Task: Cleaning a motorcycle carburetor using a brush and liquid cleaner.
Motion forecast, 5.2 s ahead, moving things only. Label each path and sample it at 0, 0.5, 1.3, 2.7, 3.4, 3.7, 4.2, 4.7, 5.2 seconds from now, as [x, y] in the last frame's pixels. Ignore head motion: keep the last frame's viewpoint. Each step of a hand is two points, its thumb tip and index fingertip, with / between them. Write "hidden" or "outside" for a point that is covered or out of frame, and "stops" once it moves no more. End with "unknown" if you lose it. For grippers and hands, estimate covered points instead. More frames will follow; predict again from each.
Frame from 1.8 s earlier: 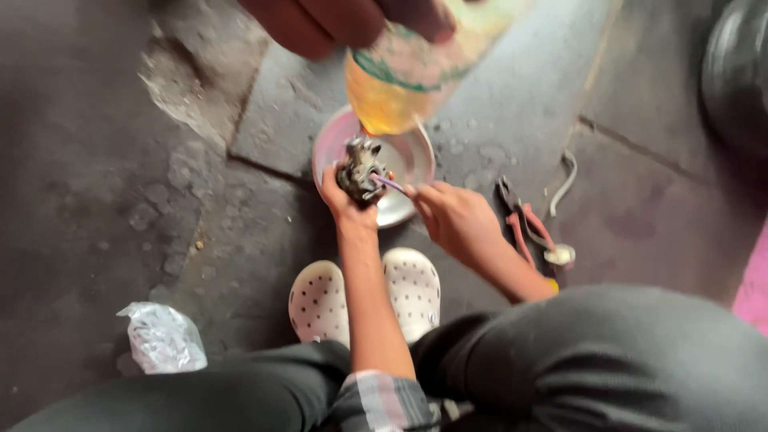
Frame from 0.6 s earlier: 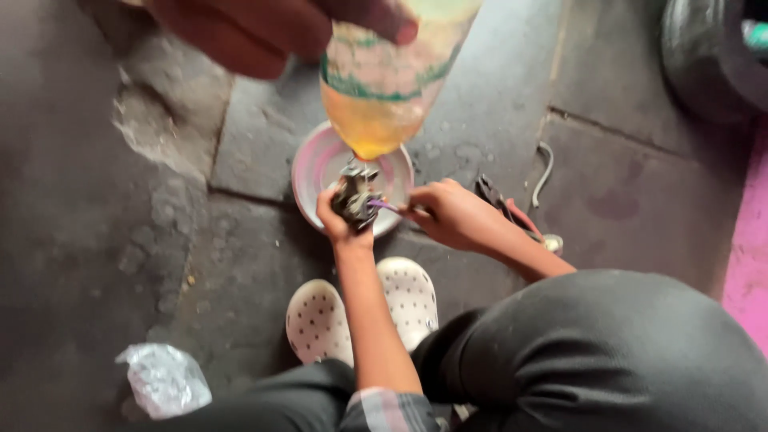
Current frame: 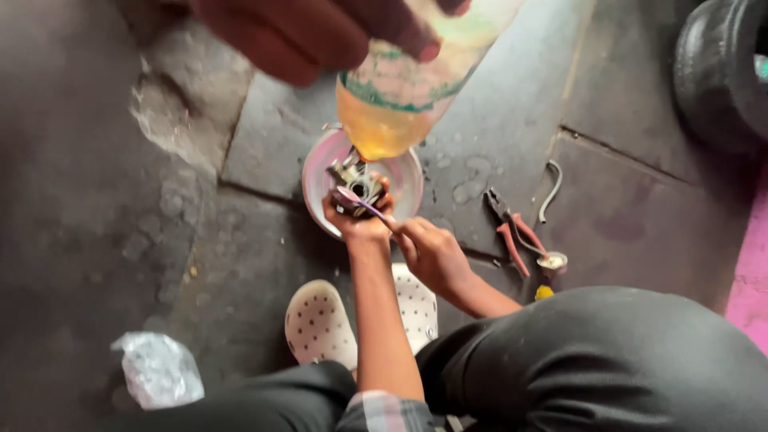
metal carburetor: [356, 188] [371, 175] [374, 187] [371, 177] [332, 189] [332, 190] [338, 186] [342, 186] [361, 172]
purple toothbrush: [373, 211] [394, 204] [391, 232] [395, 210] [402, 228] [397, 215] [395, 207] [393, 207] [450, 173]
left hand: [331, 187]/[359, 163] [342, 183]/[367, 155] [348, 186]/[373, 163] [348, 173]/[361, 165] [308, 186]/[325, 169] [305, 186]/[322, 170] [322, 185]/[333, 165] [305, 182]/[337, 159] [351, 179]/[338, 155]
right hand: [401, 230]/[399, 223] [411, 224]/[407, 216] [420, 243]/[415, 238] [408, 227]/[404, 225] [419, 246]/[410, 239] [420, 242]/[413, 230] [417, 239]/[410, 222] [420, 227]/[411, 212] [453, 207]/[450, 189]

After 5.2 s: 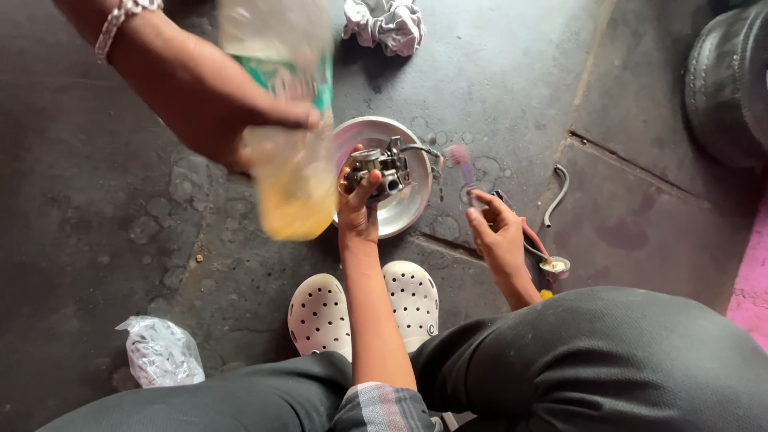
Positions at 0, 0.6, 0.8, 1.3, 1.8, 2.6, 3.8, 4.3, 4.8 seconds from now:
metal carburetor: [380, 169] [389, 190] [381, 193] [375, 186] [374, 191] [378, 191] hidden [400, 195] [393, 190]
purple toothbrush: [468, 178] [424, 154] [424, 162] [421, 166] [431, 173] [404, 169] hidden [425, 194] [431, 188]
left hand: [371, 175]/[359, 151] [356, 175]/[376, 159] [350, 172]/[371, 159] [343, 198]/[359, 155] [336, 185]/[360, 146] [356, 189]/[373, 157] [366, 195]/[380, 171] [373, 197]/[386, 173] [373, 186]/[380, 158]
right hand: [469, 212]/[466, 194] [421, 188]/[411, 173] [404, 200]/[405, 187] [394, 201]/[395, 200] [411, 206]/[405, 180] [397, 215]/[392, 183] [416, 216]/[413, 210] [414, 220]/[400, 233] [415, 218]/[401, 230]

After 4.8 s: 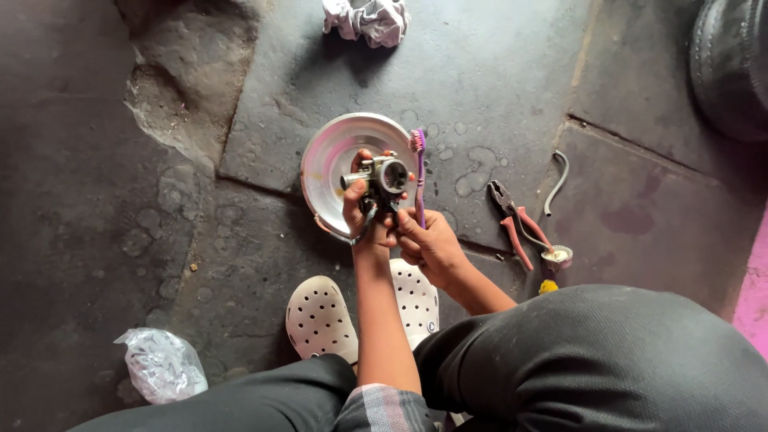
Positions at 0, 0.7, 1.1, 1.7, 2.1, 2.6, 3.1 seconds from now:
metal carburetor: [382, 184] [376, 185] [377, 183] [362, 197] stops
purple toothbrush: [420, 179] [412, 179] [439, 188] [409, 201] [436, 177] [434, 186] [415, 204]
left hand: [360, 182]/[367, 152] [345, 186]/[368, 151] [344, 179]/[374, 137] [341, 183]/[359, 158] [331, 185]/[362, 156] [325, 185]/[356, 157] [335, 185]/[363, 157]
right hand: [406, 211]/[393, 223] [396, 214]/[391, 227] [456, 217]/[442, 197] [444, 215]/[430, 202] [466, 204]/[451, 189] [463, 214]/[450, 188] [446, 225]/[430, 207]

